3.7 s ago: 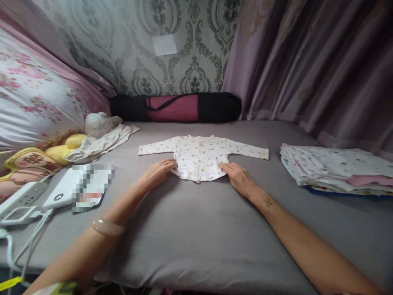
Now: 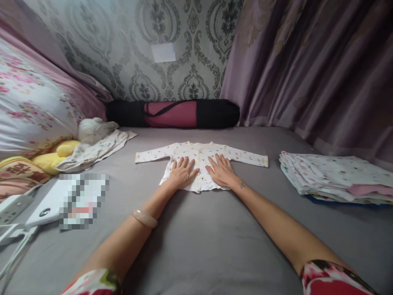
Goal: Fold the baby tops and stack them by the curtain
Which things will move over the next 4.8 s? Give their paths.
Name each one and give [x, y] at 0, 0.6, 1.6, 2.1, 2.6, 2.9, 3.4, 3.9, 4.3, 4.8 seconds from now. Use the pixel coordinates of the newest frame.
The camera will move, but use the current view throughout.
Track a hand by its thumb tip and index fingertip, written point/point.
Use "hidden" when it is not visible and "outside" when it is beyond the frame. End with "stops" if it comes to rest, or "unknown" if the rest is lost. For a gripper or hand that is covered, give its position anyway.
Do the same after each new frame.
left hand: [198, 171]/[195, 162] [192, 176]/[189, 166] [172, 182]/[174, 182] [178, 186]/[179, 182] [187, 195]/[194, 186] [195, 191]/[196, 191] [199, 192]/[200, 196] [201, 188]/[200, 174] [201, 190]/[200, 175] [198, 187]/[195, 174]
right hand: [206, 168]/[209, 158] [207, 180]/[207, 167] [213, 239]/[208, 211] [215, 216]/[209, 209] [201, 184]/[198, 185] [205, 172]/[206, 180] [201, 176]/[204, 186] [202, 162]/[200, 158] [194, 154]/[199, 147] [208, 150]/[212, 145]

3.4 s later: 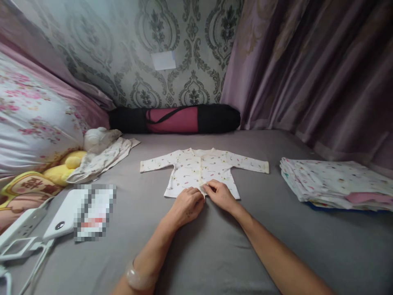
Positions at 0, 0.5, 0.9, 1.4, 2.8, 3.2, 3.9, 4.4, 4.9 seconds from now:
left hand: [203, 202]/[203, 206] [204, 197]/[203, 182] [205, 198]/[203, 183] [202, 196]/[198, 182] [196, 191]/[191, 179] [195, 189]/[191, 179] [185, 184]/[188, 181] [183, 182]/[188, 177] [194, 188]/[200, 182]
right hand: [204, 186]/[207, 195] [205, 171]/[202, 166] [196, 162]/[201, 154] [210, 157]/[214, 151] [183, 161]/[184, 153] [180, 157]/[184, 150] [213, 174]/[219, 165] [197, 181]/[204, 170] [199, 188]/[202, 176]

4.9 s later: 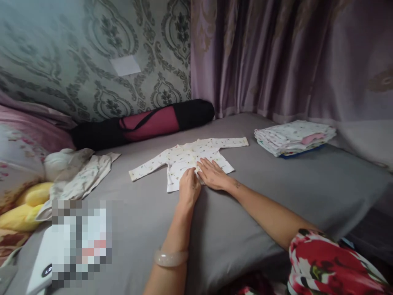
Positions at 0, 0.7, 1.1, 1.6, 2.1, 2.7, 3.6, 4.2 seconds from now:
left hand: [194, 175]/[197, 169] [196, 178]/[196, 172] [196, 178]/[196, 174] [197, 179]/[198, 173] [201, 154]/[203, 152] [220, 146]/[216, 141] unknown
right hand: [198, 173]/[197, 163] [197, 175]/[196, 165] [197, 175]/[196, 165] [214, 149]/[209, 151] [242, 141]/[241, 140] [241, 129]/[240, 129] [217, 127]/[215, 126] [199, 143]/[199, 138]

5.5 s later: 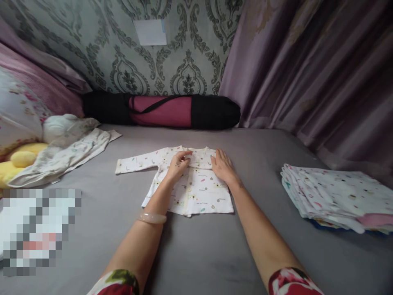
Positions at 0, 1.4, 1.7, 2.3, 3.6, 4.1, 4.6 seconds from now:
right hand: [213, 157]/[216, 150] [204, 160]/[210, 151] [179, 161]/[185, 151] [166, 159]/[173, 150] [115, 174]/[121, 166] [141, 147]/[140, 147] [183, 143]/[181, 136]

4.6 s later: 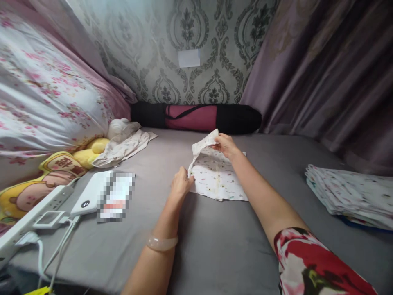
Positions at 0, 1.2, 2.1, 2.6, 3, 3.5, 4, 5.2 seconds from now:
left hand: [192, 176]/[188, 175] [193, 176]/[199, 172] [191, 173]/[194, 171] [192, 174]/[194, 171] [191, 174]/[193, 171] [203, 175]/[205, 170] [203, 178]/[205, 171] [202, 180]/[202, 171]
right hand: [214, 142]/[212, 136] [200, 157]/[198, 151] [214, 153]/[215, 147] [207, 156]/[207, 148] [190, 155]/[192, 149] [214, 157]/[219, 150] [231, 154]/[233, 149] [236, 217]/[226, 204]

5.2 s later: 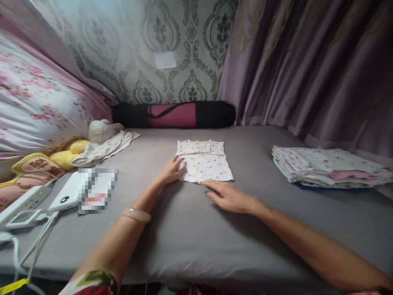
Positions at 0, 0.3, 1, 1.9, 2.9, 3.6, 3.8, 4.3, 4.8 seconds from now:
left hand: [184, 168]/[183, 160] [171, 168]/[167, 171] [172, 177]/[179, 164] [170, 170]/[183, 169] [177, 156]/[176, 159] [177, 151]/[174, 150] [175, 152]/[172, 151] [171, 149]/[171, 147] [195, 155]/[196, 149]
right hand: [210, 191]/[202, 184] [231, 170]/[234, 173] [233, 180]/[221, 171] [231, 172]/[216, 171] [228, 158]/[225, 157] [226, 152]/[226, 150] [227, 152]/[226, 150] [227, 148]/[227, 150] [199, 156]/[197, 148]

